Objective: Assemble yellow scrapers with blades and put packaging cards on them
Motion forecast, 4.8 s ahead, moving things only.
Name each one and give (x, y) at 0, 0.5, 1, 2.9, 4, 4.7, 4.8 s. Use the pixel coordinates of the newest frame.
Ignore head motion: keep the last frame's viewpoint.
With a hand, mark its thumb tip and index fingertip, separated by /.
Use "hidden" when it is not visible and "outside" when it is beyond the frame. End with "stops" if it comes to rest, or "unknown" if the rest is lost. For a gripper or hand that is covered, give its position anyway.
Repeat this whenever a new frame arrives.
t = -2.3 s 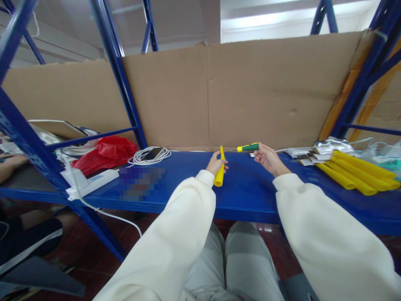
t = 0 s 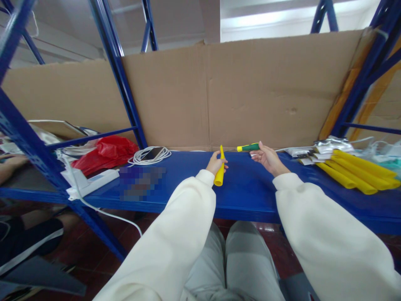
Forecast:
green and yellow screwdriver: (246, 148) (247, 149) (249, 150) (271, 162) stops
black and white packaging card: (256, 155) (256, 155) (256, 155) (256, 155) (257, 154) (251, 150) (245, 151)
left hand: (225, 161)/(221, 151) (226, 161)/(222, 151) (224, 160)/(218, 151) (227, 168)/(229, 160) (220, 158)/(224, 155) (221, 157)/(223, 153) (225, 156)/(227, 156)
right hand: (257, 139)/(256, 147) (254, 141)/(256, 148) (257, 142)/(259, 147) (279, 155)/(276, 153) (259, 155)/(260, 153) (254, 148)/(256, 144) (250, 149)/(252, 145)

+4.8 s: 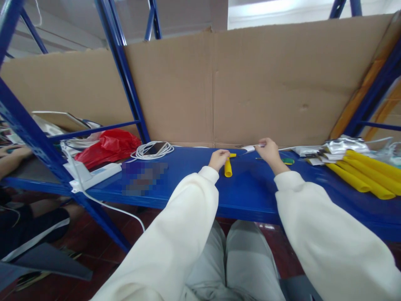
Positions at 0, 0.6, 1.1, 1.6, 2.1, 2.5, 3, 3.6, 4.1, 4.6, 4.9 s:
yellow T-shaped scraper: (227, 164) (227, 164) (227, 164) (227, 164) (232, 165) (229, 164) (221, 157) (212, 154) (210, 153) (222, 154) (236, 162)
black and white packaging card: (252, 148) (243, 151) (236, 148) (232, 147) (240, 143) (240, 144) (241, 145) (238, 151) (240, 152) (232, 151) (231, 151)
left hand: (229, 153)/(231, 153) (241, 153)/(239, 155) (229, 149)/(230, 151) (219, 149)/(223, 147) (232, 160)/(222, 154) (232, 162)/(227, 162) (224, 155)/(225, 152) (208, 148)/(209, 148) (205, 150)/(206, 150) (220, 148)/(221, 147) (228, 149)/(228, 148)
right hand: (255, 146)/(257, 142) (249, 150)/(250, 146) (241, 153)/(244, 146) (237, 152)/(239, 150) (246, 148)/(248, 148) (247, 148)/(248, 148) (246, 146)/(250, 147) (243, 148)/(247, 150) (245, 145)/(249, 147) (239, 152)/(243, 152) (239, 154)/(242, 153)

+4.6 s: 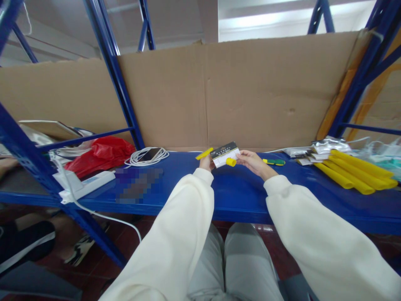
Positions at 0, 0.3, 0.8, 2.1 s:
yellow T-shaped scraper: (216, 158) (229, 165) (234, 170) (234, 173)
left hand: (214, 152)/(215, 151) (223, 153)/(222, 152) (220, 151)/(223, 153) (221, 152)/(218, 153)

